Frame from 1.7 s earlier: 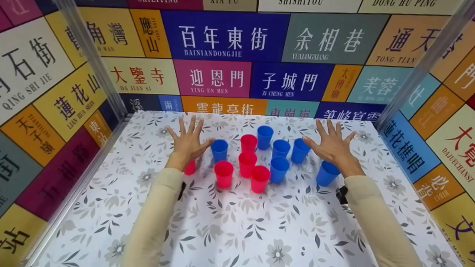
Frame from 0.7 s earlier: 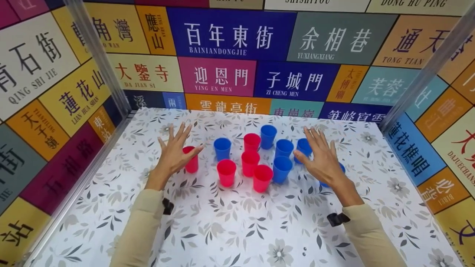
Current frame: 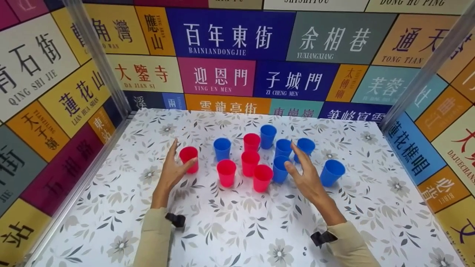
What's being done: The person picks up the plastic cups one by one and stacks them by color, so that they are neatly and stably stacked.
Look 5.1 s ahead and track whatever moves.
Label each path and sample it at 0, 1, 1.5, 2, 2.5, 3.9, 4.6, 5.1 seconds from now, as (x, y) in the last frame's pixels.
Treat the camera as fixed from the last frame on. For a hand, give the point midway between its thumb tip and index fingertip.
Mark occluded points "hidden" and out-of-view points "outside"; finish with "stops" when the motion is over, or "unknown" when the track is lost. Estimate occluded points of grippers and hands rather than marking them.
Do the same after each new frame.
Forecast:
red plastic cup: (263, 178) (263, 178) (263, 178) (262, 176) (261, 164) (215, 138) (195, 136) (188, 143)
right hand: (293, 150) (276, 167) (270, 170) (264, 166) (264, 154) (218, 126) (197, 125) (191, 131)

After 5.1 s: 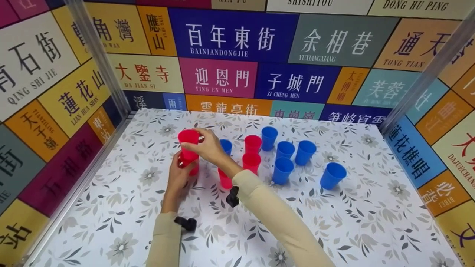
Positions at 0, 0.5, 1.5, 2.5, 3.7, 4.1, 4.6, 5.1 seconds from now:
red plastic cup: (189, 144) (190, 150) (190, 158) stops
right hand: (192, 132) (194, 139) (212, 139) (255, 147) (256, 154) (256, 154) (255, 151) (254, 145)

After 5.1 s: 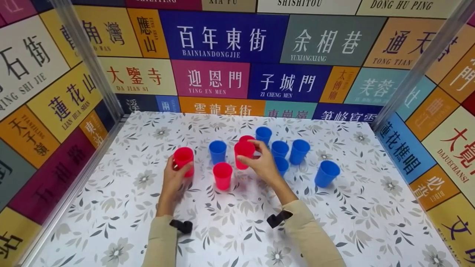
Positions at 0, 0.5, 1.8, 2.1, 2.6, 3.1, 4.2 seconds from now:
red plastic cup: (244, 154) (236, 144) (194, 137) (184, 141) (181, 145) (183, 149) (184, 156)
right hand: (248, 145) (240, 135) (197, 127) (188, 130) (185, 134) (187, 138) (218, 144)

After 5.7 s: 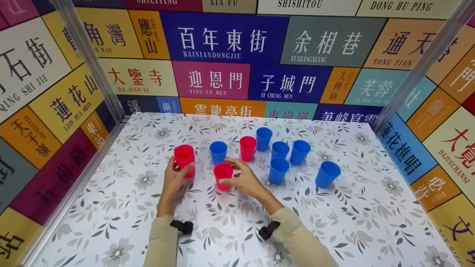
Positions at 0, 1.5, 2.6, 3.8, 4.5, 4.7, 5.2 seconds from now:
red plastic cup: (223, 177) (223, 177) (210, 151) (182, 142) (184, 153) stops
right hand: (227, 165) (226, 167) (212, 142) (184, 132) (196, 135) (204, 133) (224, 135)

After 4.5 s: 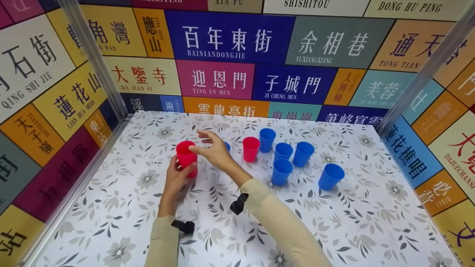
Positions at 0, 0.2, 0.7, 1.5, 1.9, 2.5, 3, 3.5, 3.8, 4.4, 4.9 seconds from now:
red plastic cup: (251, 148) (251, 148) (251, 148) (251, 148) (251, 148) (251, 147) (250, 147) (251, 148) (251, 148) (245, 141) (238, 136)
right hand: (199, 136) (207, 133) (227, 135) (252, 143) (256, 144) (256, 142) (258, 140) (256, 140) (256, 140) (250, 133) (242, 128)

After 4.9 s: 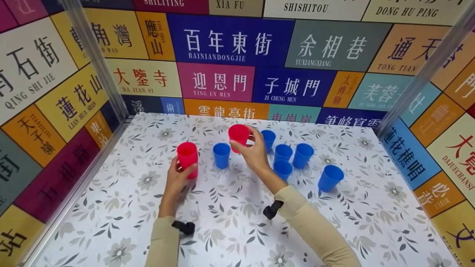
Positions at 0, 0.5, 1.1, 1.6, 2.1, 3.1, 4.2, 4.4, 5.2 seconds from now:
red plastic cup: (238, 137) (229, 134) (203, 138) (190, 134) (187, 151) stops
right hand: (243, 130) (233, 125) (208, 128) (195, 124) (193, 132) (229, 135) (282, 140) (292, 140) (329, 145)

